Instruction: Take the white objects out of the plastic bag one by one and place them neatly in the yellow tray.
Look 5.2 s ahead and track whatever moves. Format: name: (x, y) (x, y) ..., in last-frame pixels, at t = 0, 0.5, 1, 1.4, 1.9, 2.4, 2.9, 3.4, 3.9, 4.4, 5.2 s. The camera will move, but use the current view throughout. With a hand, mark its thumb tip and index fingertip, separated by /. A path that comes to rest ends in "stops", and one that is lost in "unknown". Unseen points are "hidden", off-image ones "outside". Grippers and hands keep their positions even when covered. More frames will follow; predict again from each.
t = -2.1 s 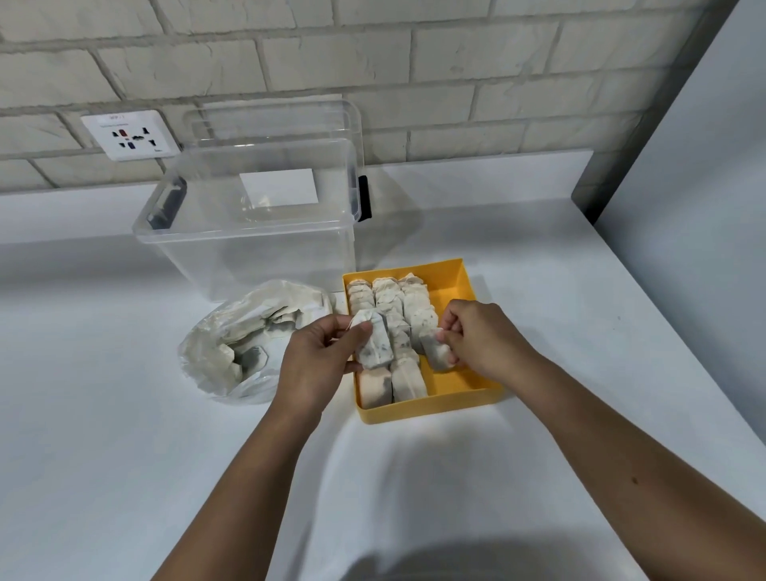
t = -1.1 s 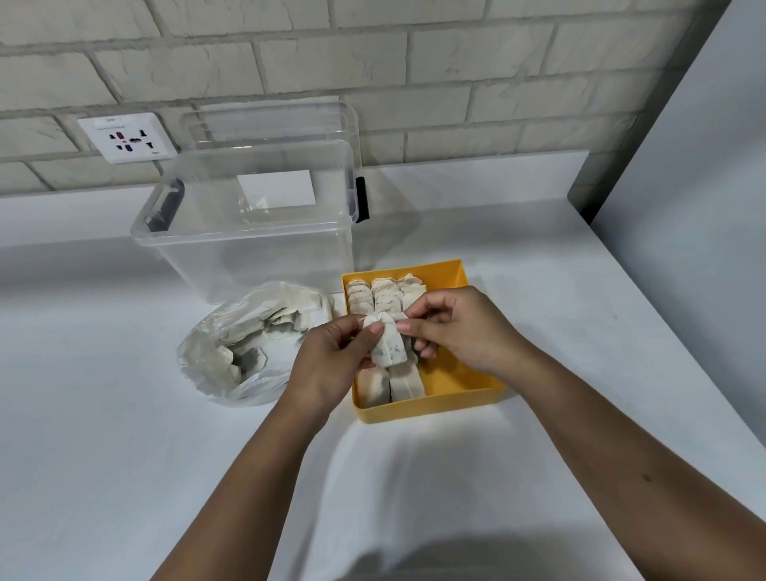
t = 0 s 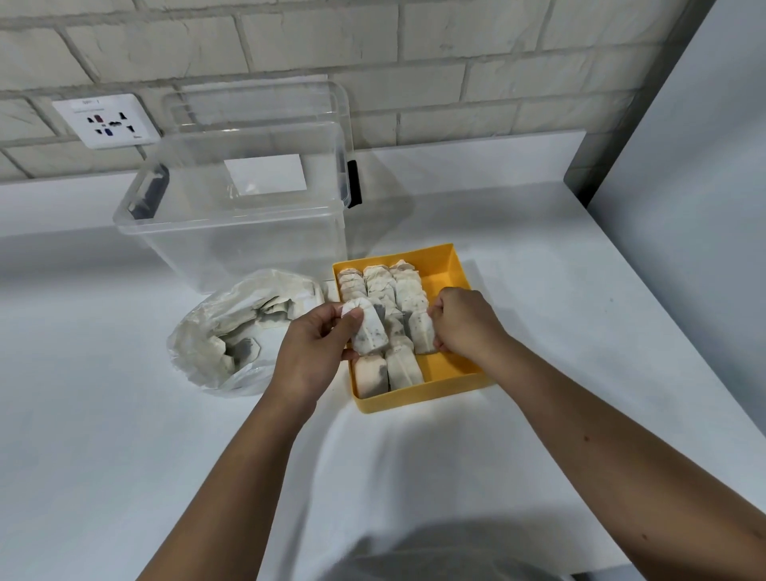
white tea bag: (366, 326) (367, 326) (412, 312) (426, 347) (426, 348) hidden hidden hidden hidden hidden hidden
white tea bag: hidden hidden (374, 325) (363, 329) (395, 323) (431, 347) (429, 347) (425, 345) stops
left hand: (354, 310)/(365, 309) (356, 311)/(366, 311) (371, 307)/(373, 310) (353, 315)/(357, 312) (385, 311)/(387, 302) (423, 328)/(405, 330) (408, 318)/(399, 318) (229, 332)/(228, 311) (189, 367)/(205, 296) (203, 370)/(201, 300) (166, 324)/(171, 336)
right hand: (430, 304)/(435, 318) (422, 294)/(430, 297) (422, 297)/(427, 301) (424, 329)/(431, 333) (406, 325)/(410, 306) (432, 339)/(456, 340) (426, 331)/(444, 326) (267, 319)/(259, 309) (226, 363)/(211, 324) (239, 353)/(252, 352) (241, 360)/(239, 340)

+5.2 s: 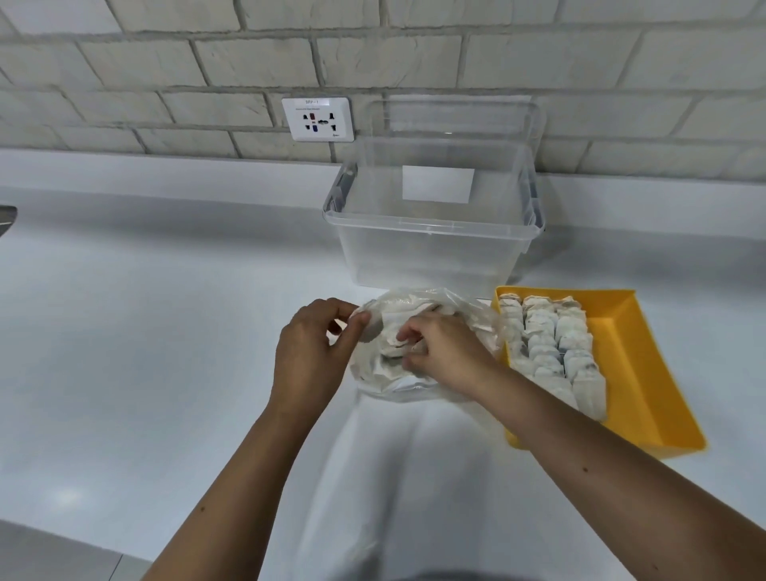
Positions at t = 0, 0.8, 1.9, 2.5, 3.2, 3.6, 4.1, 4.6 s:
small stack of white tea bags: (369, 326) (395, 342) (385, 346) (344, 339) (371, 341) (411, 349) (500, 357) (537, 389)
white tea bag: hidden hidden hidden (389, 347) (407, 339) (430, 359) (605, 365) (594, 409)
left hand: (362, 314)/(363, 325) (382, 313)/(392, 329) (368, 324)/(380, 339) (328, 328)/(334, 328) (353, 326)/(361, 331) (420, 334)/(411, 347) (496, 343)/(487, 357) (531, 368)/(534, 382)
right hand: (400, 359)/(398, 338) (397, 315)/(405, 321) (388, 336)/(397, 330) (392, 349)/(393, 343) (415, 332)/(414, 337) (427, 339)/(434, 342) (618, 357)/(626, 355) (603, 401)/(609, 400)

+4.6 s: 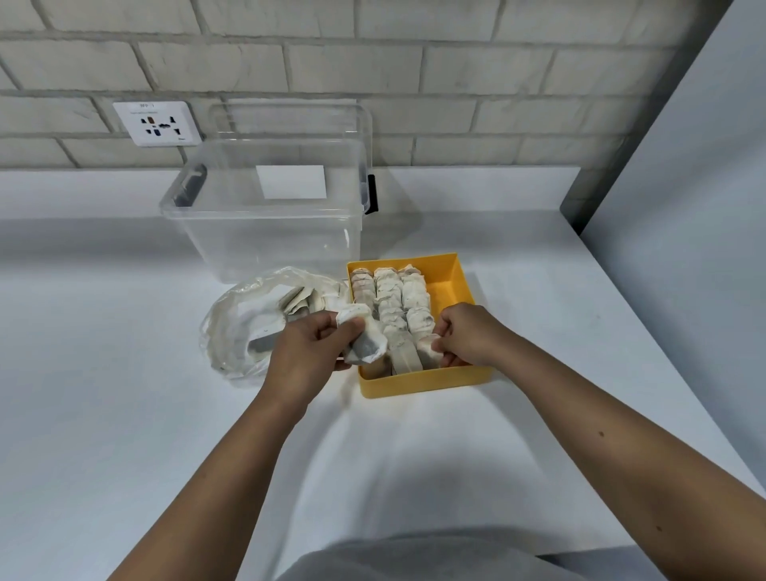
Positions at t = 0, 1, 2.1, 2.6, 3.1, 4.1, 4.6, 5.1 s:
small stack of white tea bags: (364, 335) (385, 329) (383, 324) (391, 327) (398, 329) (398, 327) (384, 323) (385, 326)
white tea bag: hidden hidden hidden hidden hidden (406, 325) (431, 351) (432, 355)
left hand: (358, 319)/(360, 329) (386, 330)/(390, 325) (376, 314)/(382, 322) (373, 308)/(389, 320) (380, 307)/(396, 317) (383, 313)/(391, 315) (371, 311)/(377, 315) (372, 313)/(376, 316)
right hand: (435, 344)/(436, 340) (417, 325)/(415, 323) (395, 313)/(400, 308) (393, 321)/(392, 300) (400, 318)/(406, 306) (415, 309)/(421, 312) (447, 346)/(436, 338) (432, 346)/(439, 340)

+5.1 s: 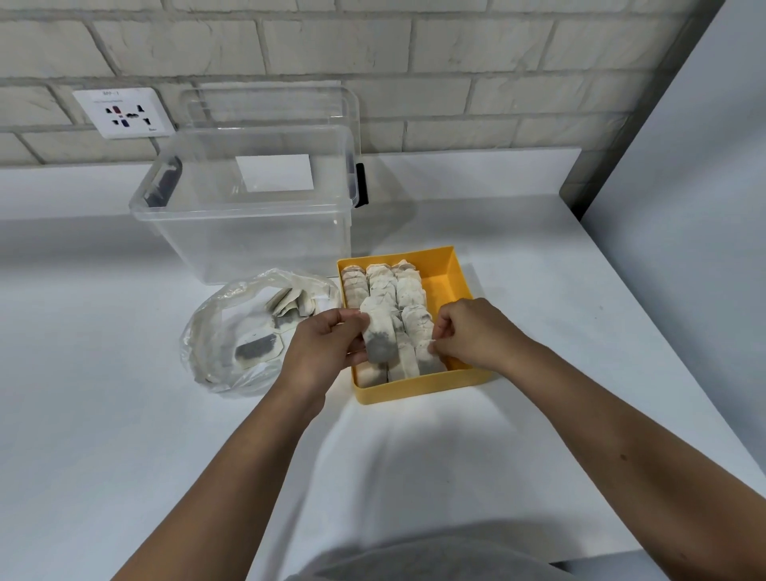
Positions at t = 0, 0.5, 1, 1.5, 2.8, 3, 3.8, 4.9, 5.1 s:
small stack of white tea bags: (378, 331) (400, 318) (404, 291) (410, 281) (435, 273) (432, 273) (424, 273) stops
white tea bag: hidden (410, 327) (458, 300) (434, 274) (436, 275) (434, 275) hidden hidden hidden
white tea bag with dark filling: (257, 349) (257, 349) (257, 349) (257, 349) (257, 349) (257, 349) (257, 349) (254, 331) (253, 327)
left hand: (365, 316)/(369, 319) (395, 294)/(404, 299) (403, 284)/(404, 282) (405, 282)/(406, 279) (424, 252)/(416, 253) (424, 252)/(415, 249) (240, 335)/(245, 327) (253, 347)/(243, 350) (237, 341)/(228, 339)
right hand: (430, 348)/(437, 340) (400, 320)/(409, 304) (458, 295)/(464, 292) (434, 255)/(439, 252) (436, 259)/(443, 255) (433, 258)/(445, 253) (281, 330)/(275, 322) (316, 294)/(297, 292) (307, 293)/(298, 294)

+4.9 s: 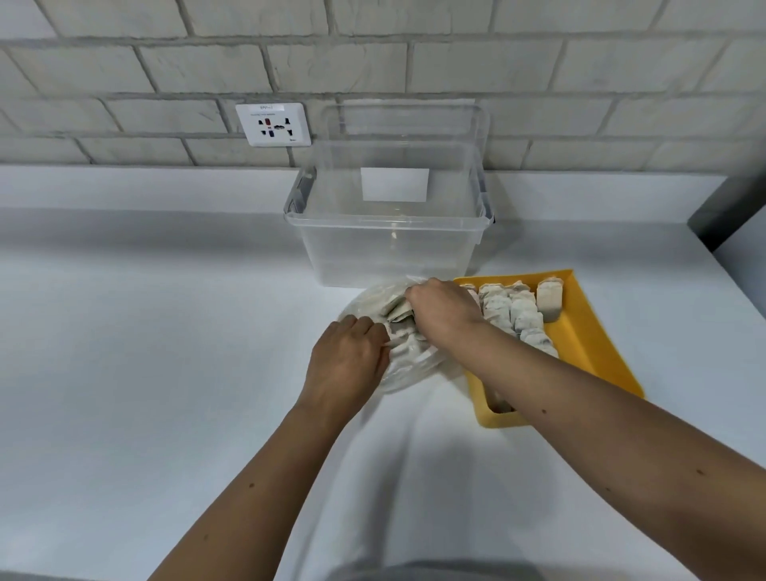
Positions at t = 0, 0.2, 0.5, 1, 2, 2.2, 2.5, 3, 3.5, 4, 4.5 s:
white tea bag with dark filling: (376, 336) (376, 333) (358, 322) (370, 333) (349, 316) (349, 319) (351, 318) hidden hidden hidden hidden
white tea bag: hidden hidden (394, 332) (394, 331) (350, 316) (349, 318) (351, 317) hidden hidden hidden hidden
white tea bag: hidden hidden hidden hidden (389, 344) (387, 340) (386, 326) (360, 329) (346, 322) hidden hidden
left hand: (378, 352)/(372, 355) (364, 345)/(356, 342) (358, 317)/(353, 323) (363, 319)/(375, 328) (343, 310)/(350, 322) (341, 312)/(350, 320) (342, 311)/(355, 315) (344, 317)/(351, 330) (334, 318)/(335, 333) (360, 318)/(377, 328) (352, 317)/(345, 344)
right hand: (438, 308)/(417, 304) (428, 306)/(414, 305) (397, 332)/(403, 335) (390, 317)/(402, 323) (389, 363)/(390, 338) (393, 341)/(398, 340) (392, 320)/(391, 324) (388, 313)/(387, 315) (390, 358)/(391, 353) (380, 334)/(389, 312) (413, 320)/(405, 320)

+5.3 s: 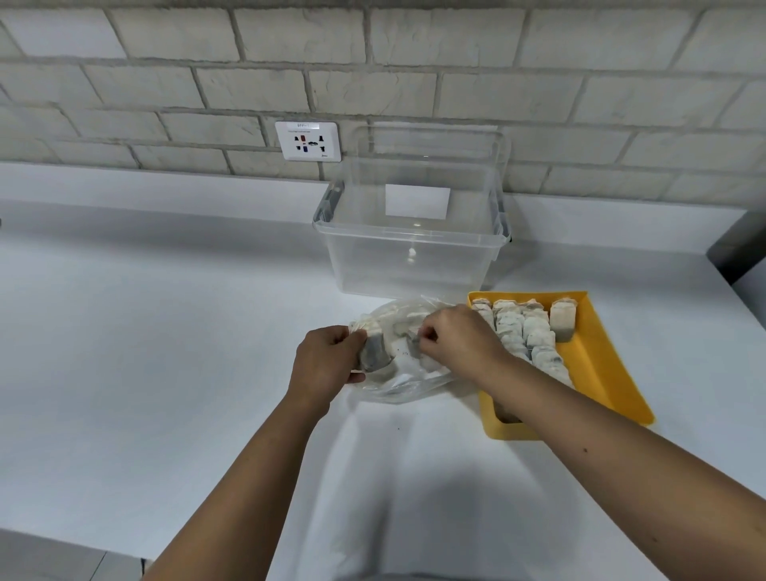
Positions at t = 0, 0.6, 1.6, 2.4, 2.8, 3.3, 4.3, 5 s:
small stack of white tea bags: (372, 347) (454, 350) (520, 337) (537, 345) (549, 345) (551, 355) (527, 344) (526, 342)
white tea bag: hidden (466, 342) (574, 344) hidden hidden hidden hidden hidden
white tea bag: hidden hidden hidden hidden hidden (571, 352) (573, 334) (587, 330)
white tea bag: hidden hidden hidden hidden (547, 355) (566, 398) stops
left hand: (359, 333)/(364, 352) (447, 331)/(454, 346) (510, 321)/(518, 330) (527, 329)/(525, 337) (538, 326)/(542, 334) (547, 327)/(551, 337) (524, 327)/(524, 337) (523, 325)/(527, 335)
right hand: (421, 336)/(424, 343) (469, 355)/(473, 328) (578, 334)/(583, 331) (551, 316)/(549, 302) (555, 339)/(565, 309) (558, 349)/(557, 331) (572, 314)/(578, 312) (555, 397)/(564, 370)

